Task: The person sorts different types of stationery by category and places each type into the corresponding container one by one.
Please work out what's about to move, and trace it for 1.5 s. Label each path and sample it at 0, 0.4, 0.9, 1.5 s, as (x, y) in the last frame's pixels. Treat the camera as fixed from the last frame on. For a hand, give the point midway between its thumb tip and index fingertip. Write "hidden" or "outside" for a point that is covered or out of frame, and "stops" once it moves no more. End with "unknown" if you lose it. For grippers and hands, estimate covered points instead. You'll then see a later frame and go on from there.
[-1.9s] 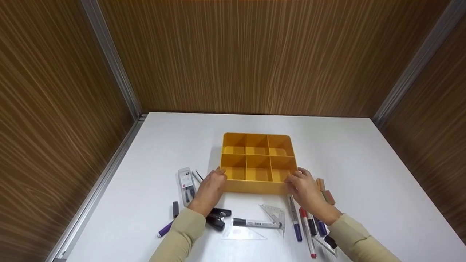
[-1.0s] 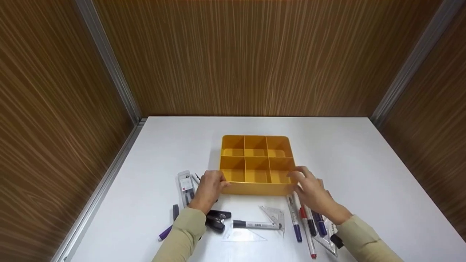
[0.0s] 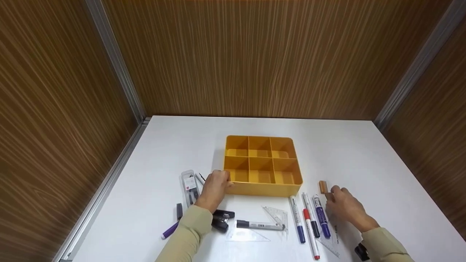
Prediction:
right hand: (333, 195) (332, 195) (331, 183) unknown

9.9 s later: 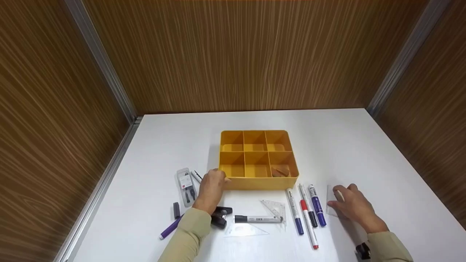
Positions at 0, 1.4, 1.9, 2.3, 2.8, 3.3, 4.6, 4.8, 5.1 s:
clear triangle ruler: (334, 205) (334, 201) (334, 202) (333, 201) (333, 204) (331, 206) (326, 185) (311, 178) hidden
right hand: (335, 195) (338, 195) (332, 185) (332, 185) (333, 185) (334, 187) (324, 159) (312, 151) unknown

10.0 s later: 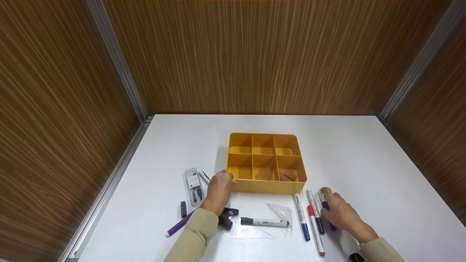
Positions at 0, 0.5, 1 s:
thick purple-blue marker with white end: (326, 207) (318, 183) hidden
right hand: (325, 198) (318, 178) unknown

